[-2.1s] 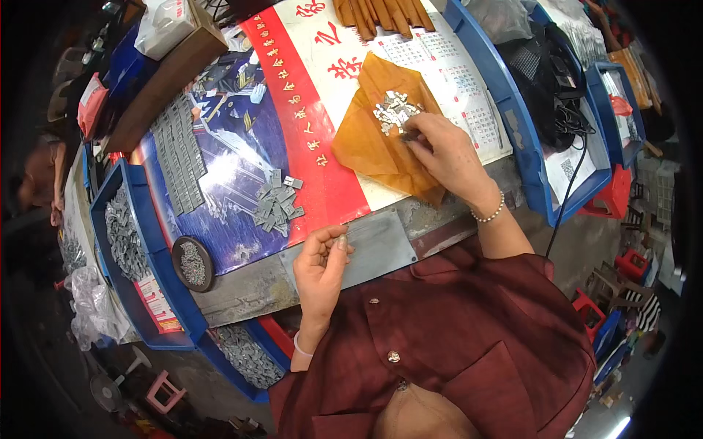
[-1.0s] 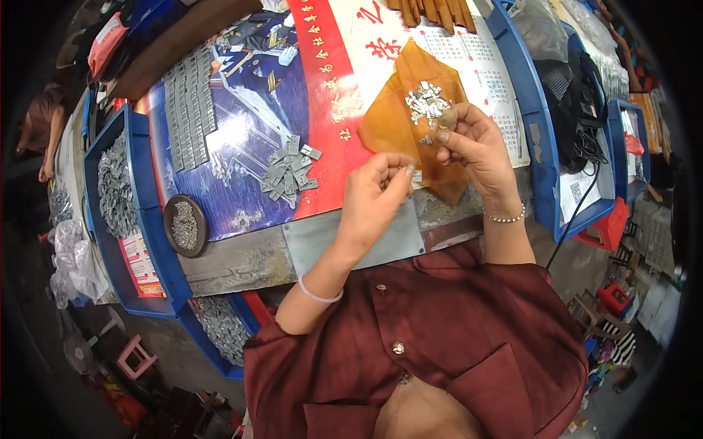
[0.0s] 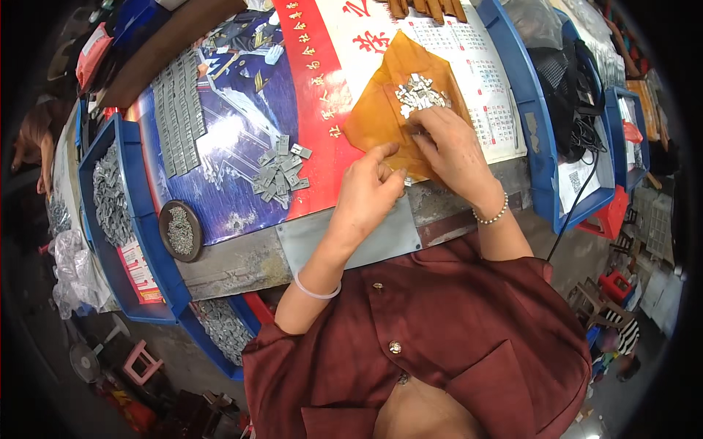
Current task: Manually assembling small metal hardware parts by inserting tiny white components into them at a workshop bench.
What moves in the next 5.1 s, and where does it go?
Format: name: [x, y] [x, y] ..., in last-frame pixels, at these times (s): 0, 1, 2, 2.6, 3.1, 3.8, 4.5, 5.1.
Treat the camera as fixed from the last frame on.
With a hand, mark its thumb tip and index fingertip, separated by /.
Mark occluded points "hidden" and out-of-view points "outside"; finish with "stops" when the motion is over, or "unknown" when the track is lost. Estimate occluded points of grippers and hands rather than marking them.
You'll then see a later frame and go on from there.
small grey rectangular metal plate: [409, 181] [408, 181] [404, 177] [399, 187] [395, 195] [391, 204] [393, 198] [388, 203]
left hand: [401, 173]/[393, 149] [400, 173]/[393, 150] [398, 165]/[400, 155] [400, 170]/[397, 165] [388, 180]/[391, 183] [382, 194]/[386, 190] [385, 186]/[390, 178] [380, 193]/[384, 188]
right hand: [421, 135]/[422, 126] [429, 147]/[430, 141] [426, 145]/[409, 125] [423, 170]/[405, 135] [408, 181]/[396, 150] [396, 187]/[389, 171] [392, 174]/[387, 158] [391, 179]/[387, 159]

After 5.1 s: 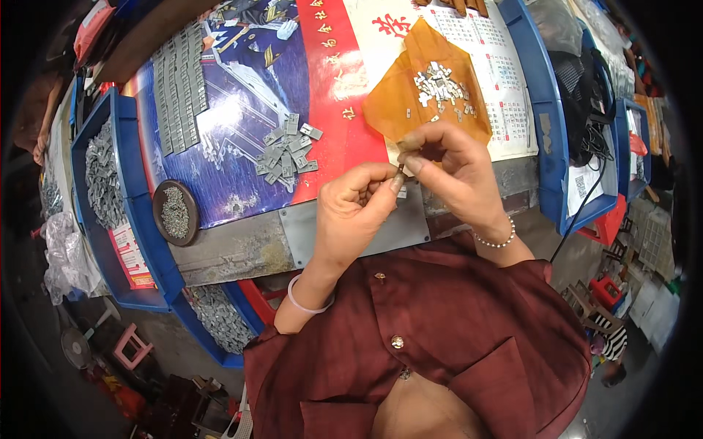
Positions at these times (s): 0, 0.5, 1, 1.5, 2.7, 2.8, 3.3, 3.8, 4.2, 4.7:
small grey rectangular metal plate: [402, 192] [404, 194] [390, 166] [387, 165] [384, 175] [384, 177] [387, 187] [383, 186] [368, 186] [329, 209]
left hand: [395, 181]/[398, 176] [396, 189]/[400, 181] [383, 178]/[382, 152] [383, 177]/[385, 157] [382, 182]/[383, 170] [379, 184]/[381, 174] [382, 195]/[374, 173] [378, 199]/[365, 168] [361, 197]/[347, 162] [328, 216]/[313, 173]
right hand: [409, 167]/[406, 146] [410, 169]/[409, 154] [405, 160]/[416, 143] [400, 155]/[412, 136] [387, 163]/[391, 146] [387, 165]/[389, 148] [395, 185]/[392, 168] [392, 184]/[390, 165] [394, 169]/[386, 147] [354, 217]/[338, 210]

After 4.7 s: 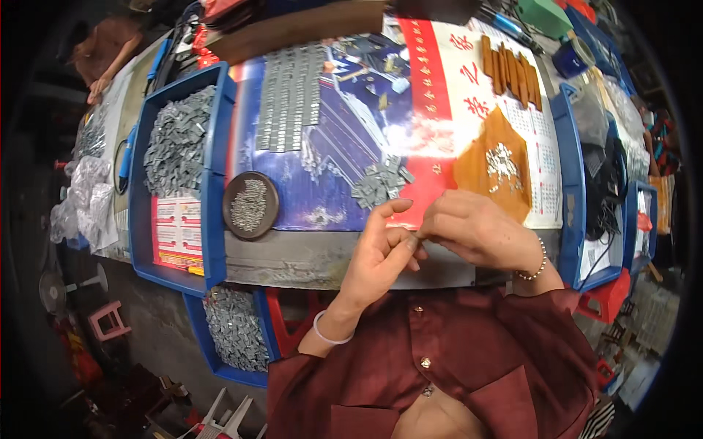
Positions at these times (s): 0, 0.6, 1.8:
small grey rectangular metal plate: [417, 235] [316, 127] hidden
left hand: [414, 241]/[406, 205] [361, 249]/[343, 236] [359, 249]/[348, 236]
right hand: [438, 245]/[431, 235] [332, 126]/[320, 114] [412, 172]/[414, 156]

